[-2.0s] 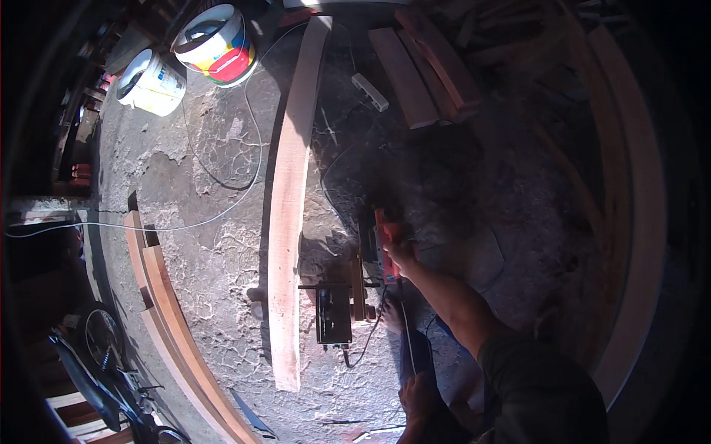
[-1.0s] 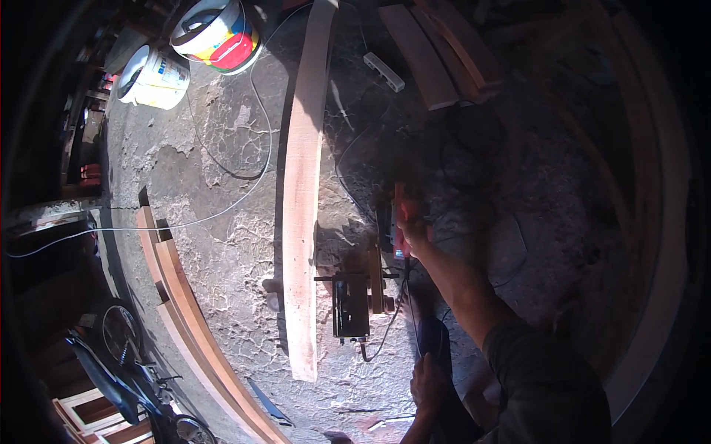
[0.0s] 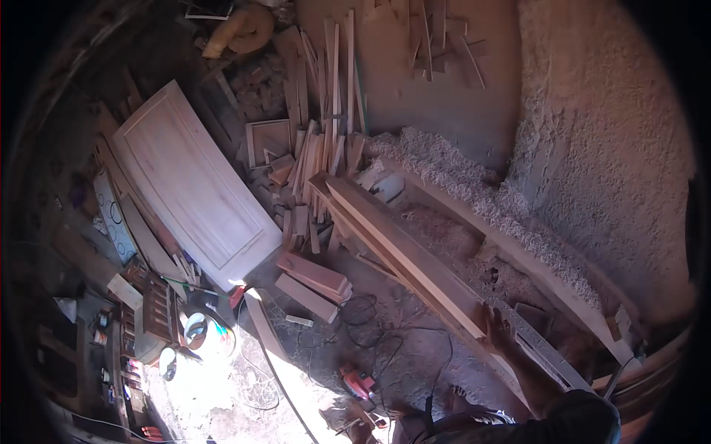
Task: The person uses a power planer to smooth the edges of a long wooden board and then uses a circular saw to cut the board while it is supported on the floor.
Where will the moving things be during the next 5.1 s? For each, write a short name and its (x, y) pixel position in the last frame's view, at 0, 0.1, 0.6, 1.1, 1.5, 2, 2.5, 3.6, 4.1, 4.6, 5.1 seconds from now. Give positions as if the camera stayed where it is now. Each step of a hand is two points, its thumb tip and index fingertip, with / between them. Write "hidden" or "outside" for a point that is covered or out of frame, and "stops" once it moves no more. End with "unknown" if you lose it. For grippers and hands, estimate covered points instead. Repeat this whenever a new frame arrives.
long wide wooden board: (428, 272) (435, 266) (458, 321) (459, 272) (571, 358) (489, 341) (468, 324) (469, 324) (474, 322) (470, 333) (484, 342)
small wooden block: (619, 324) (619, 324) (619, 324) (619, 324) (619, 324) (619, 324) (619, 324) (619, 324) (619, 319) (595, 358) (568, 382)
left hand: (369, 419)/(366, 417) (380, 402)/(379, 401) (440, 337)/(460, 333) (458, 334)/(470, 319) (561, 369)/(547, 334) (545, 364)/(527, 348) (510, 333)/(504, 311) (503, 378)/(485, 379) (519, 397)/(509, 400) (513, 404)/(512, 401) (527, 418)/(526, 406)
right hand: (476, 336)/(485, 303) (481, 339)/(491, 305) (511, 417)/(525, 381) (499, 433)/(529, 402) (628, 380)/(638, 358) (624, 384)/(619, 382) (571, 377)/(565, 379) (556, 401)/(550, 404) (613, 327)/(609, 327) (595, 360)/(590, 354) (554, 385)/(548, 379)

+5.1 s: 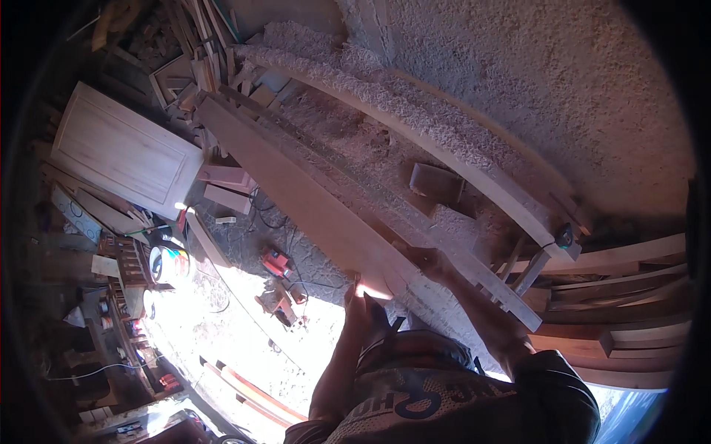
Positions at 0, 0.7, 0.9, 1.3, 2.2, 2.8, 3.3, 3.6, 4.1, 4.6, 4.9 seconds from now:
long wide wooden board: (300, 202) (289, 185) (290, 181) (291, 173) (282, 181) (300, 197) (301, 196) (294, 191) (282, 171) stops
left hand: (370, 293)/(367, 277) (367, 268)/(368, 269) (355, 251)/(363, 254) (344, 249)/(360, 246) (335, 251)/(346, 246) (379, 284)/(387, 291) (385, 290)/(385, 278) (390, 272)/(393, 267) (325, 310)/(332, 310) (314, 376)/(323, 375) (336, 359)/(342, 359)
right hand: (411, 256)/(407, 248) (416, 258)/(407, 246) (410, 256)/(406, 245) (409, 256)/(402, 248) (400, 258)/(396, 247) (409, 257)/(405, 240) (429, 243)/(406, 248) (430, 247)/(430, 228) (339, 292)/(339, 276) (324, 311)/(329, 306) (316, 327)/(322, 323)

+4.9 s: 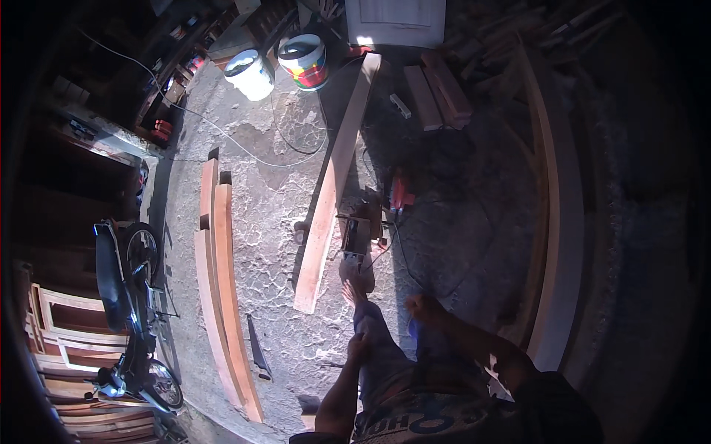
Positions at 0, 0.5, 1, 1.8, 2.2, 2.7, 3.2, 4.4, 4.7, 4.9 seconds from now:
long wide wooden board: (564, 200) (564, 200) (564, 200) (564, 200) (564, 200) (564, 200) (564, 200) (538, 254) (533, 241) (530, 234)
circular saw with guide fence: (358, 231) (358, 231) (364, 240) (337, 233) (311, 288) (502, 410) outside (560, 442) stops
left hand: (369, 335)/(367, 337) (360, 338)/(353, 332) (344, 335)/(340, 332) (344, 324)/(343, 321) (327, 336)/(325, 327) (388, 321)/(388, 302) (503, 335)/(536, 323) (506, 332)/(510, 327) (496, 325)/(498, 322) (498, 321)/(501, 318)
right hand: (405, 307)/(409, 308) (356, 297)/(358, 292) (367, 276)/(367, 272) (345, 260)/(342, 255) (333, 317)/(327, 293) (455, 428)/(482, 398) outside outside/(517, 436) outside/(520, 433) outside/(522, 433)

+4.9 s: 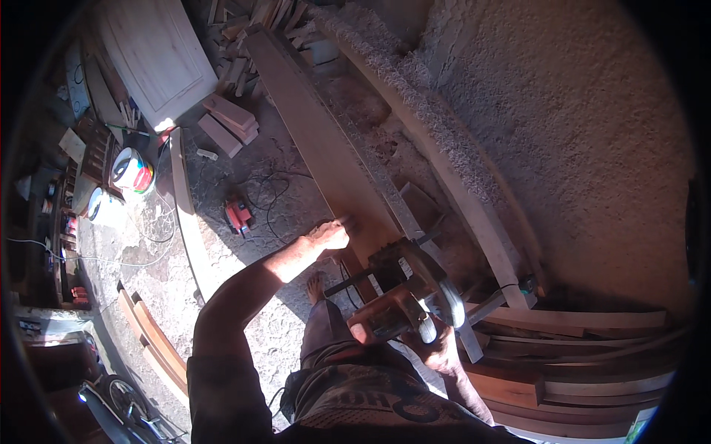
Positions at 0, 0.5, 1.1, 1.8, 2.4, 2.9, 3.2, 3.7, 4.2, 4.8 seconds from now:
circular saw with guide fence: (402, 294) (405, 296) (402, 294) (406, 292) (407, 291) (406, 288) (404, 284) (398, 274) (394, 264) (385, 251)
left hand: (339, 241)/(342, 237) (343, 238)/(344, 234) (339, 243)/(346, 236) (342, 241)/(352, 231) (343, 242)/(348, 233) (343, 239)/(351, 230) (336, 243)/(340, 238) (334, 226)/(346, 202) (328, 211)/(339, 192) (324, 209)/(337, 191)
right hand: (406, 337)/(410, 315) (409, 339)/(417, 325) (409, 337)/(417, 326) (407, 338)/(415, 319) (405, 336)/(416, 318) (407, 332)/(414, 317) (404, 328)/(411, 313) (399, 317)/(405, 300) (393, 304)/(399, 288) (385, 292)/(392, 274)

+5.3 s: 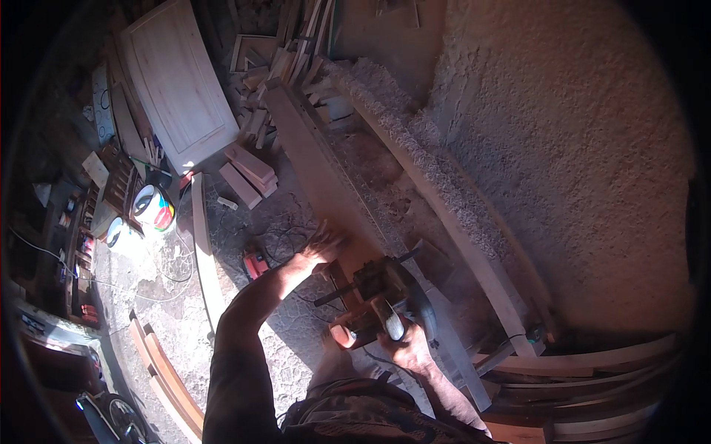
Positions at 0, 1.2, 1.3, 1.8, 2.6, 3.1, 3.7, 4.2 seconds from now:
long wide wooden board: (342, 218) (340, 221) (340, 221) (309, 169) stops
circular saw with guide fence: (381, 302) (366, 277) (366, 277) (365, 265) (353, 251) (348, 244) (343, 234) (341, 226)
left hand: (327, 264)/(343, 241) (320, 242)/(333, 231) (320, 243)/(333, 231) (295, 282)/(291, 281) (393, 355)/(391, 338) (370, 345)/(373, 333) (353, 322)/(352, 324) (331, 296)/(334, 293)
right hand: (381, 337)/(386, 321) (363, 308)/(367, 289) (362, 307)/(367, 289) (358, 292)/(363, 273) (347, 274)/(348, 255) (342, 266)/(341, 245) (337, 253)/(338, 238) (334, 243)/(336, 231)

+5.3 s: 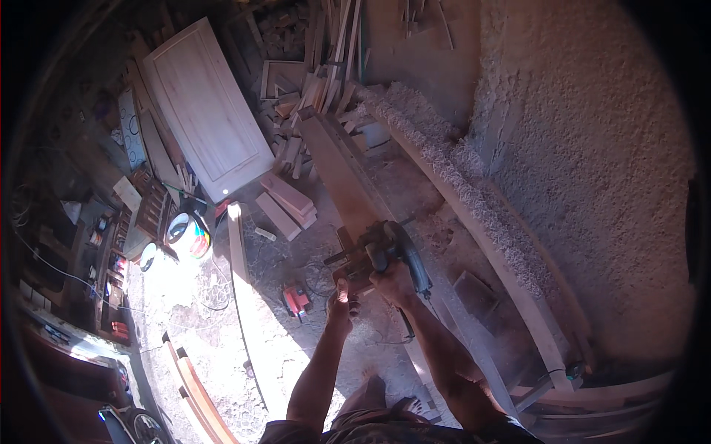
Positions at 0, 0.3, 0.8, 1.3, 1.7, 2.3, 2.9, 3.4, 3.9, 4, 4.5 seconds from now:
circular saw with guide fence: (379, 259) (377, 254) (372, 245) (369, 238) (366, 232) (363, 225) (357, 217) (353, 211) (350, 204) (349, 203) (346, 197)
left hand: (341, 280)/(352, 291) (339, 275)/(351, 285) (336, 267)/(348, 279) (332, 259)/(345, 271) (330, 254)/(342, 266) (328, 246)/(341, 257) (326, 238)/(338, 247) (324, 231)/(335, 242) (320, 223)/(332, 234) (319, 222)/(331, 232) (317, 214)/(328, 225)
right hand: (376, 273)/(378, 259) (373, 268)/(376, 259) (369, 258)/(372, 251) (363, 252)/(366, 236) (361, 244)/(364, 235) (359, 238)/(361, 227) (355, 228)/(357, 218) (352, 221)/(354, 213) (347, 214)/(350, 210) (347, 212)/(349, 206) (344, 206)/(345, 196)

